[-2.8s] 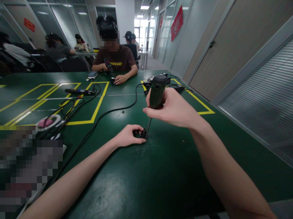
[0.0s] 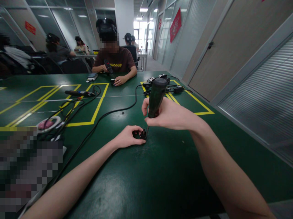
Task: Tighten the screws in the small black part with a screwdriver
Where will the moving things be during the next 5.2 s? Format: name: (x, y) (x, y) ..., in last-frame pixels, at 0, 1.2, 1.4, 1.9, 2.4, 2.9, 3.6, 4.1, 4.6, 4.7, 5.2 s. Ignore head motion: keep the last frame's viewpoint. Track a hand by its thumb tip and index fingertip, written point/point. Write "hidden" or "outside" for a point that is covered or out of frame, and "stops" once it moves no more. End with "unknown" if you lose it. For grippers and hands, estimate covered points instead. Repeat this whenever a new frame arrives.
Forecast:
right hand: (149, 123)/(146, 118) (149, 124)/(146, 117) (148, 124)/(145, 117) (149, 124)/(144, 117) (148, 124)/(144, 117) (143, 121)/(145, 119) (148, 123)/(143, 118) (144, 123)/(144, 118) (148, 122)/(144, 117) stops

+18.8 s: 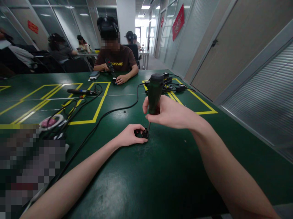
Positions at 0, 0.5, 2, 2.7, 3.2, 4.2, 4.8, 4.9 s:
dark green-handled screwdriver: (153, 102) (153, 102) (154, 103) (154, 99) (156, 101) (161, 100) stops
right hand: (149, 120)/(145, 115) (150, 121)/(145, 115) (136, 118)/(148, 113) (148, 104)/(146, 63) (150, 88)/(150, 68) (179, 59)/(157, 82) (195, 58)/(157, 87) (198, 58)/(159, 88)

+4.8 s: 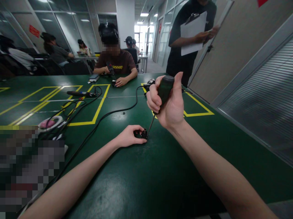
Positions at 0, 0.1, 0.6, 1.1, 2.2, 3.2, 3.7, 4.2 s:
dark green-handled screwdriver: (162, 100) (162, 100) (163, 101) (162, 102) (159, 101) (157, 101) stops
right hand: (189, 62)/(156, 88) (192, 62)/(157, 89) (195, 67)/(160, 97) (183, 68)/(159, 99) (178, 68)/(154, 98) (172, 68)/(155, 102) (169, 68)/(154, 102) (169, 70)/(150, 100)

